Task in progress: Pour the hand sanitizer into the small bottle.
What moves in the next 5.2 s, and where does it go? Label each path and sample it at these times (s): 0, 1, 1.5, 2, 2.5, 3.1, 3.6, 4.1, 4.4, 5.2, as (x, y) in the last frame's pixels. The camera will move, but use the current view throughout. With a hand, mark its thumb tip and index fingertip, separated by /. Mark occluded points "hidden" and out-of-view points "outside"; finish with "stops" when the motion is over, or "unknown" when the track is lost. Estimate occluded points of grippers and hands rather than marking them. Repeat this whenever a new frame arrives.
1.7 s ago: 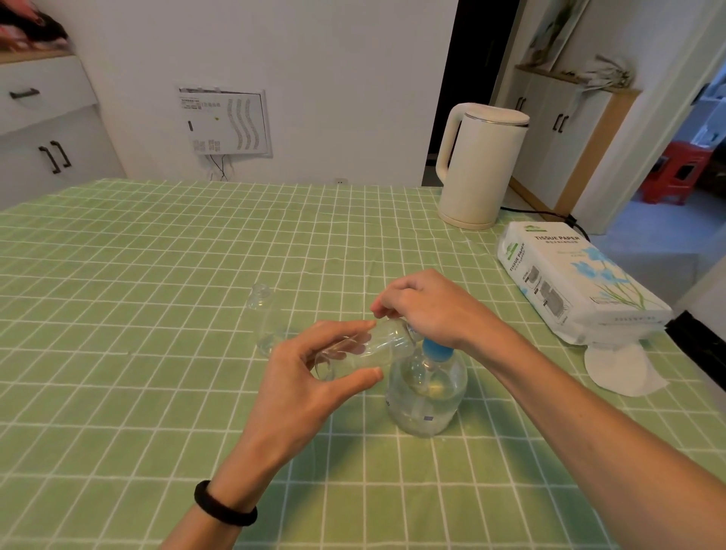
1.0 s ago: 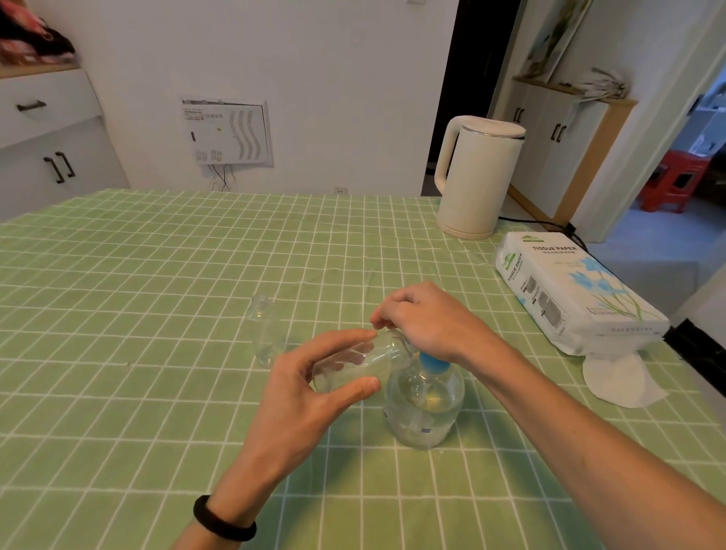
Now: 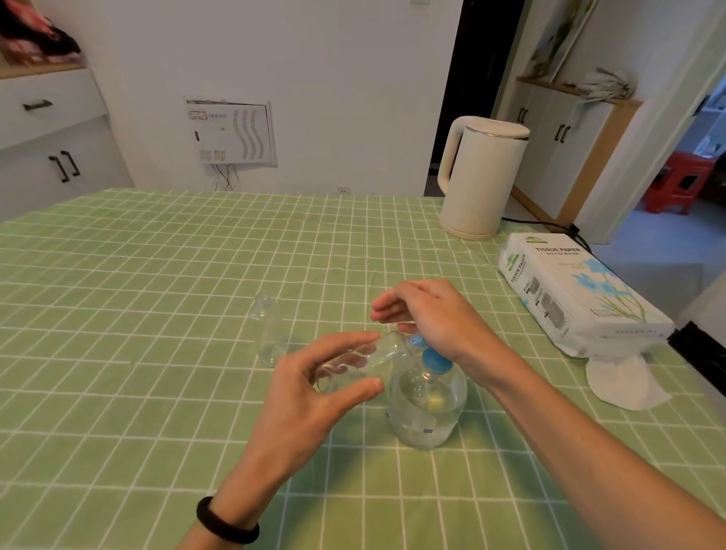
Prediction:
right hand: (397, 290)/(372, 307) (401, 271)/(375, 285) (395, 284)/(372, 299) (399, 279)/(375, 280) (404, 300)/(374, 301) (404, 301)/(374, 303) (395, 290)/(371, 291) (402, 303)/(372, 306) (394, 295)/(370, 297) (396, 300)/(371, 306)

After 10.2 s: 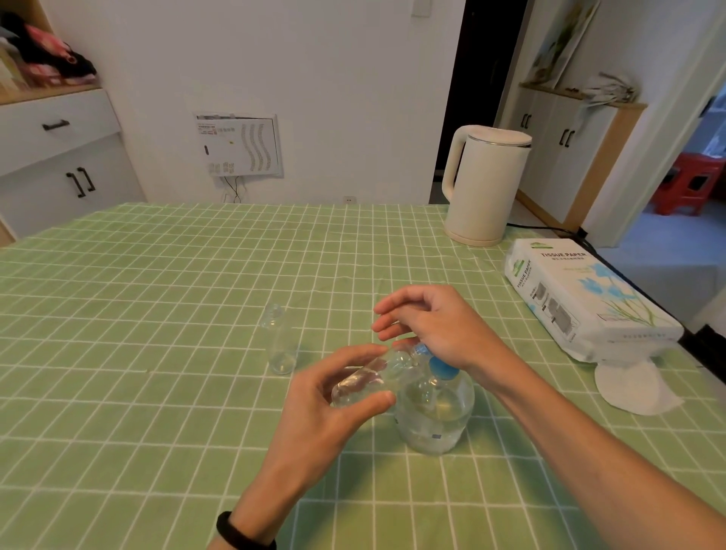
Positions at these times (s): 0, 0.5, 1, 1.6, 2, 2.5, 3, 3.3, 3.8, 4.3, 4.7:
right hand: (396, 313)/(378, 316) (401, 304)/(380, 306) (401, 309)/(380, 309) (402, 310)/(381, 310) (396, 295)/(379, 296) (403, 311)/(381, 312) (403, 302)/(381, 303) (409, 307)/(380, 308) (411, 303)/(381, 302) (407, 305)/(381, 307) (404, 306)/(381, 306)

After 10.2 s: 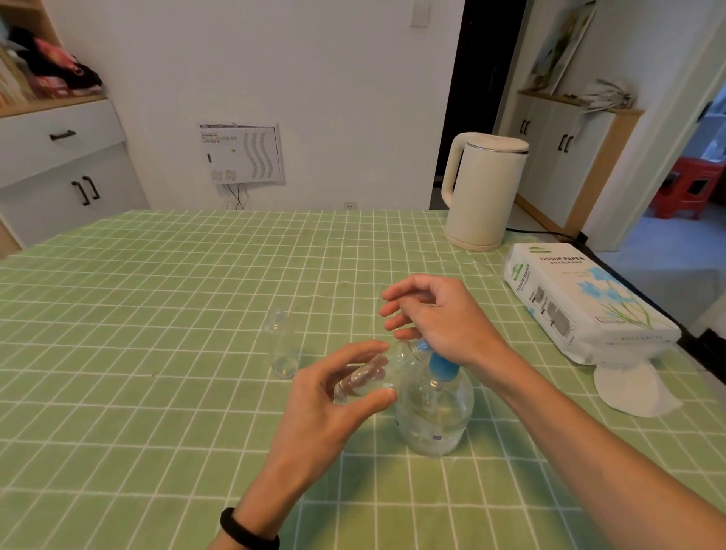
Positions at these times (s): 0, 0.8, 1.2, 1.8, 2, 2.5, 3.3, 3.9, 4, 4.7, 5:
right hand: (408, 299)/(385, 301) (414, 312)/(386, 314) (414, 300)/(387, 302) (406, 299)/(385, 303) (410, 301)/(385, 303) (410, 314)/(386, 314) stops

